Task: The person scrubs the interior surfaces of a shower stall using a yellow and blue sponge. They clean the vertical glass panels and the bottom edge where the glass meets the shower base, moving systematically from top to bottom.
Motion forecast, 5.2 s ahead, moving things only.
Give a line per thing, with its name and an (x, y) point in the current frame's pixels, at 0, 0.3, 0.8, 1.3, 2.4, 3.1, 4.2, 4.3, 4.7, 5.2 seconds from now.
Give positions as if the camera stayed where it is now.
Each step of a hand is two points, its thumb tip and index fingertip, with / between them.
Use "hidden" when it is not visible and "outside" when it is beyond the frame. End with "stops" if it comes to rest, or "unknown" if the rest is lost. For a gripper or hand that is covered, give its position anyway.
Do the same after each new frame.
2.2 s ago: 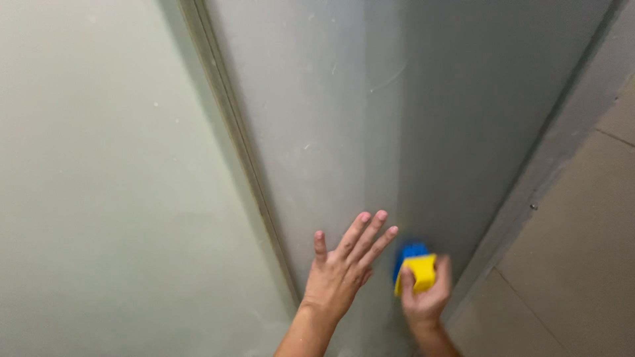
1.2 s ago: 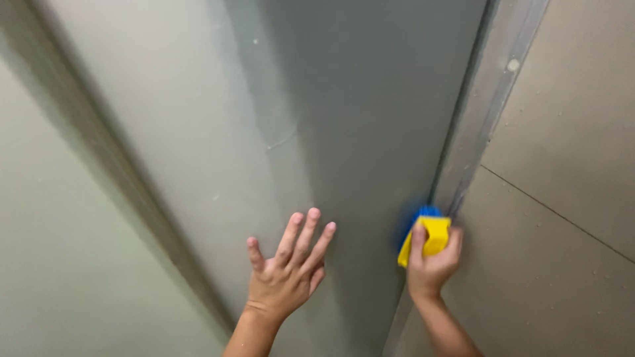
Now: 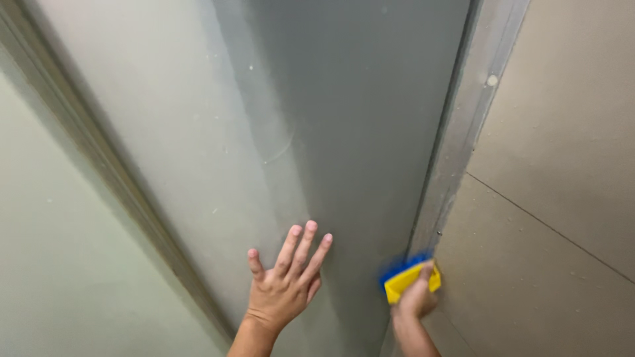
yellow scrub brush with blue bristles: (410, 280) (421, 240) (400, 235) (345, 230) (410, 221) (436, 159) (372, 189) (375, 115) (274, 278) (247, 345)
left hand: (314, 263)/(328, 233) (312, 262)/(326, 233) (311, 260)/(327, 231) (298, 249)/(310, 209) (319, 220)/(321, 149) (327, 210)/(331, 151) (291, 222)/(315, 164) (255, 202)/(282, 156) (185, 230)/(181, 190) (200, 302)/(209, 262)
right hand: (429, 263)/(422, 274) (444, 232)/(433, 232) (422, 222)/(416, 221) (340, 230)/(358, 228) (424, 184)/(433, 191) (466, 126)/(452, 139) (346, 193)/(389, 189) (351, 130)/(398, 128) (271, 288)/(283, 261) (251, 356)/(249, 317)

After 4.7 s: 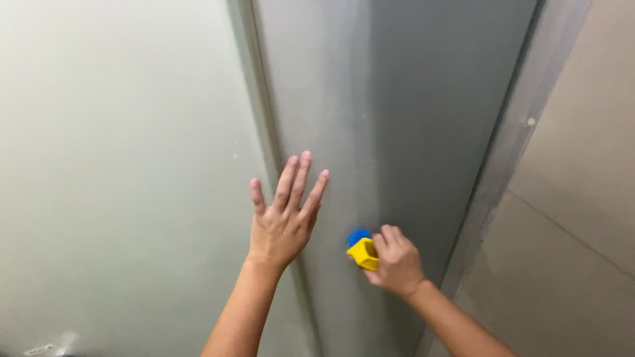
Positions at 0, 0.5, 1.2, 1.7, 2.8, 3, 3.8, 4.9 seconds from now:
yellow scrub brush with blue bristles: (362, 250) (335, 298) (348, 228) (371, 201) (336, 225) (346, 181) (262, 225) (172, 222)
left hand: (315, 197)/(325, 168) (311, 254)/(328, 223) (298, 255)/(310, 225) (297, 236)/(308, 210) (299, 232)/(289, 201) (291, 237)/(282, 208) (207, 277)/(199, 254) (158, 310)/(135, 288)
right hand: (357, 259)/(372, 236) (335, 309)/(340, 275) (333, 234)/(359, 225) (347, 208)/(373, 207) (318, 224)/(344, 209) (332, 193)/(359, 186) (260, 240)/(271, 218) (179, 235)/(192, 216)

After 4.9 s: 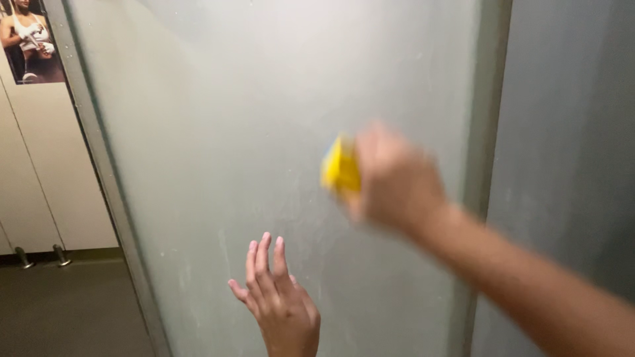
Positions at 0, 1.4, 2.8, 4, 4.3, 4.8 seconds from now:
yellow scrub brush with blue bristles: (340, 168) (468, 302) (511, 328) (556, 324) outside outside
left hand: (287, 284)/(277, 240) (417, 283)/(427, 247) (485, 304)/(492, 257) outside/(415, 310) outside/(411, 317) outside/(408, 314)
right hand: (341, 189)/(367, 164) (448, 310)/(481, 281) (491, 327)/(525, 297) (534, 332)/(580, 316) outside outside/(504, 350)

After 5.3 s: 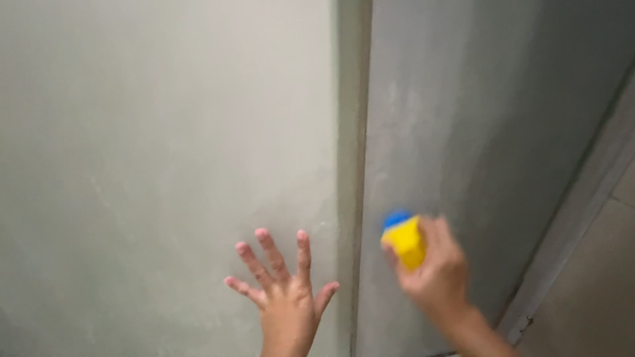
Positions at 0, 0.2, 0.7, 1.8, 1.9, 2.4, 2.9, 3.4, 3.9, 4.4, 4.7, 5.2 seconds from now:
yellow scrub brush with blue bristles: (404, 239) (431, 201) (408, 211) (362, 305) (367, 273) (368, 287) (367, 309) (356, 324) (361, 346) (359, 332) (356, 328) (356, 335)
left hand: (338, 287)/(303, 232) (338, 288)/(301, 239) (336, 287)/(320, 237) (335, 295)/(336, 242) (331, 295)/(335, 242) (329, 297)/(332, 245) (327, 299)/(332, 245) (306, 302)/(333, 253) (327, 316)/(342, 269) (294, 324)/(327, 277) (298, 326)/(326, 279) (317, 337)/(318, 283)
right hand: (383, 242)/(413, 216) (411, 209)/(443, 191) (387, 225)/(416, 205) (344, 295)/(367, 276) (349, 285)/(373, 271) (354, 295)/(374, 286) (355, 318)/(377, 303) (343, 327)/(362, 302) (346, 342)/(367, 319) (341, 324)/(363, 307) (340, 319)/(361, 300) (339, 331)/(361, 311)

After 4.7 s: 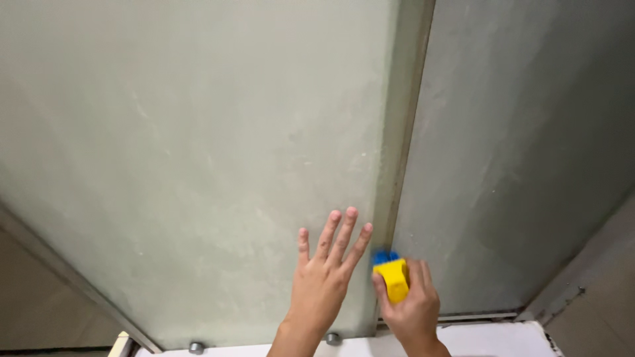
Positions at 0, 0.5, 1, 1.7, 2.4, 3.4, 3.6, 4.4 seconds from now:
yellow scrub brush with blue bristles: (391, 276) (390, 282) (398, 261) (391, 271) (400, 250) (396, 251) (385, 271) (381, 259)
left hand: (333, 263)/(369, 223) (349, 276)/(360, 225) (354, 272)/(365, 226) (326, 255)/(365, 221) (327, 261)/(367, 221) (337, 269)/(364, 234) (333, 279)/(347, 251) (334, 279)/(344, 261)
right hand: (376, 264)/(400, 251) (373, 275)/(398, 261) (383, 260)/(409, 246) (376, 269)/(403, 253) (386, 254)/(408, 243) (385, 254)/(405, 249) (369, 266)/(391, 257) (370, 265)/(394, 254)

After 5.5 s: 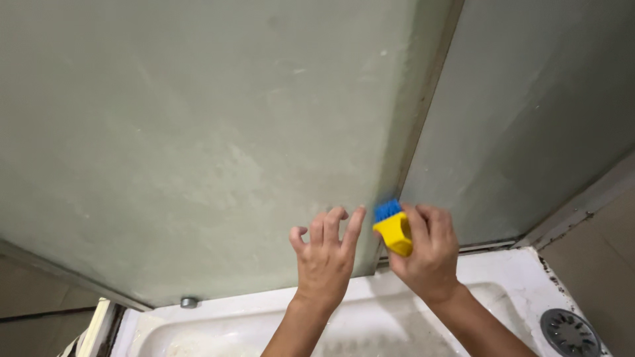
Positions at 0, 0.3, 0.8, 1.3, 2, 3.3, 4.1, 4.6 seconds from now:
yellow scrub brush with blue bristles: (393, 228) (404, 201) (402, 207) (403, 214) (391, 243) (413, 198) (405, 216) (426, 200)
left hand: (341, 239)/(359, 209) (349, 221)/(357, 199) (348, 223)/(356, 204) (347, 225)/(356, 209) (345, 224)/(354, 215) (343, 237)/(355, 221) (342, 241)/(355, 223) (346, 234)/(357, 222)
right hand: (376, 228)/(401, 198) (386, 212)/(421, 192) (383, 216)/(424, 193) (385, 219)/(424, 194) (379, 246)/(401, 215) (396, 203)/(431, 182) (392, 221)/(424, 200) (405, 210)/(439, 190)

